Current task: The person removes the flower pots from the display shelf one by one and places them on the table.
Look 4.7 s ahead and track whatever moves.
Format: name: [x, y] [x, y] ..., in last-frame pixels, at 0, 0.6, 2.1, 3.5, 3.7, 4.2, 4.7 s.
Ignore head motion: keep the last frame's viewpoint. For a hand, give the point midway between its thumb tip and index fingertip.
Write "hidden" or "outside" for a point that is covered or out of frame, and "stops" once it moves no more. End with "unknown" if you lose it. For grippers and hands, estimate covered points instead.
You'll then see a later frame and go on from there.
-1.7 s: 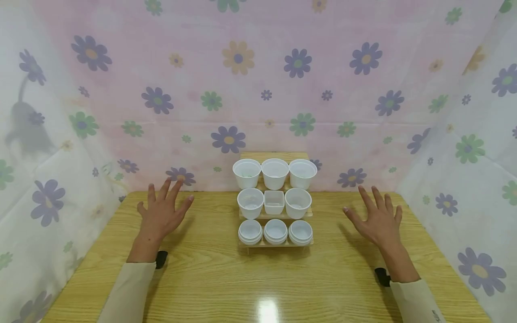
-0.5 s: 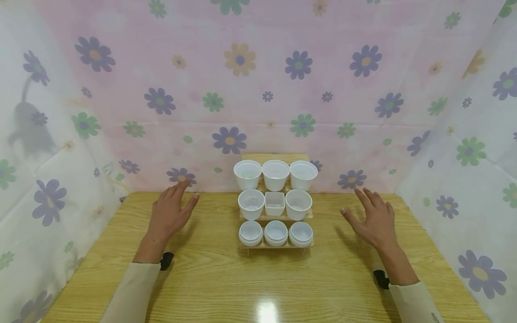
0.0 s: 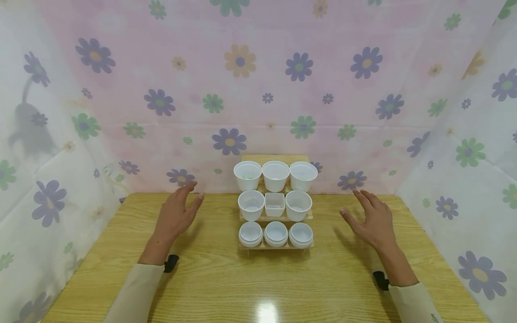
left hand: [194, 189] [202, 192] [229, 206] [237, 219] [238, 219] [239, 229] [240, 229]
right hand: [342, 202] [339, 201] [324, 209] [305, 232] [304, 233] [299, 237] [296, 236]

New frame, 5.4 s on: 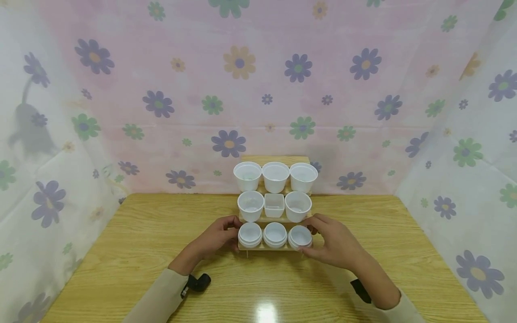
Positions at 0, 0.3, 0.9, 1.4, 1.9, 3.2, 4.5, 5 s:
small round white pot: [300, 238] [302, 238] [303, 240] [301, 242] [297, 245] [279, 259] [262, 269] [256, 271]
right hand: [295, 239] [296, 239] [298, 241] [297, 244] [293, 247] [275, 260] [257, 273] [251, 274]

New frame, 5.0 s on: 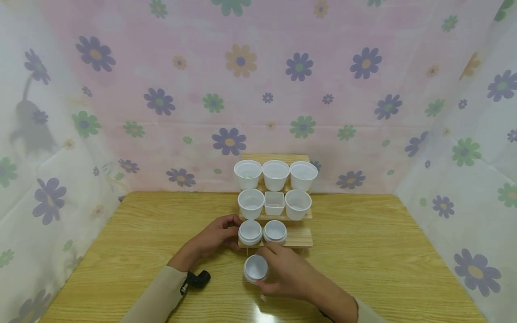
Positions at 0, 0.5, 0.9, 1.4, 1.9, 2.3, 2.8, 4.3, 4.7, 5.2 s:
right hand: [252, 271] [247, 271] [247, 271] [245, 270] [250, 266] [254, 259] [261, 248] [268, 235] stops

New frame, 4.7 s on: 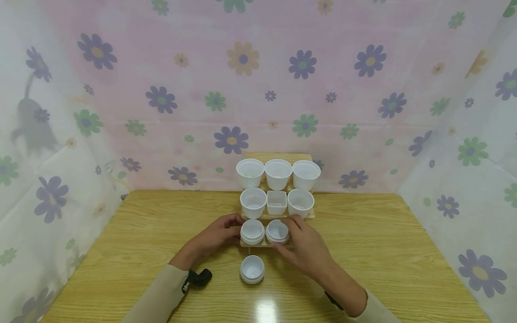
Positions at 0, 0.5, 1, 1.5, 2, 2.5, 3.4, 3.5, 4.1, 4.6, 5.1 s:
small round white pot: [277, 232] [278, 234] [278, 238] [279, 243] [278, 251] [279, 256] [278, 265] [278, 265] [278, 266] stops
right hand: [271, 234] [272, 235] [272, 240] [273, 245] [271, 252] [273, 258] [271, 266] [271, 267] [270, 266] [270, 261] [268, 249]

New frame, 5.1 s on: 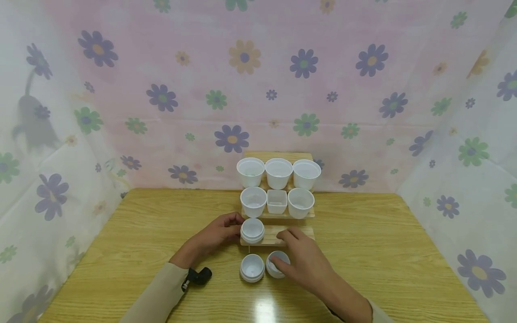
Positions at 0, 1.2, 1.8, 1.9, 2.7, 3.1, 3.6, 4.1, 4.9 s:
small round white pot: [252, 231] [252, 231] [252, 231] [252, 231] [252, 231] [253, 231] [255, 233] [259, 236] [265, 239]
right hand: [268, 248] [249, 233] [246, 232] [247, 232] [246, 232] [247, 233] [249, 234] [253, 237] [261, 241]

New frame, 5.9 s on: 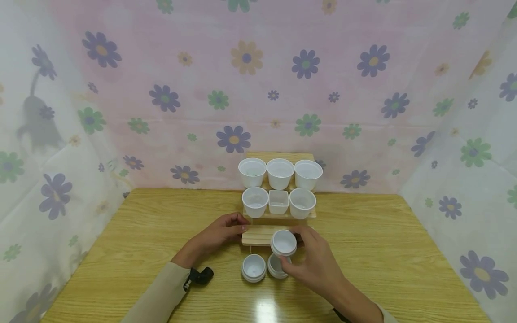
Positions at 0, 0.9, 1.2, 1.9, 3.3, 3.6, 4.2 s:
small round white pot: [284, 243] [298, 251] [301, 252] [303, 257] [305, 262] stops
right hand: [278, 246] [292, 254] [296, 255] [299, 259] [300, 265] [300, 265] [300, 260]

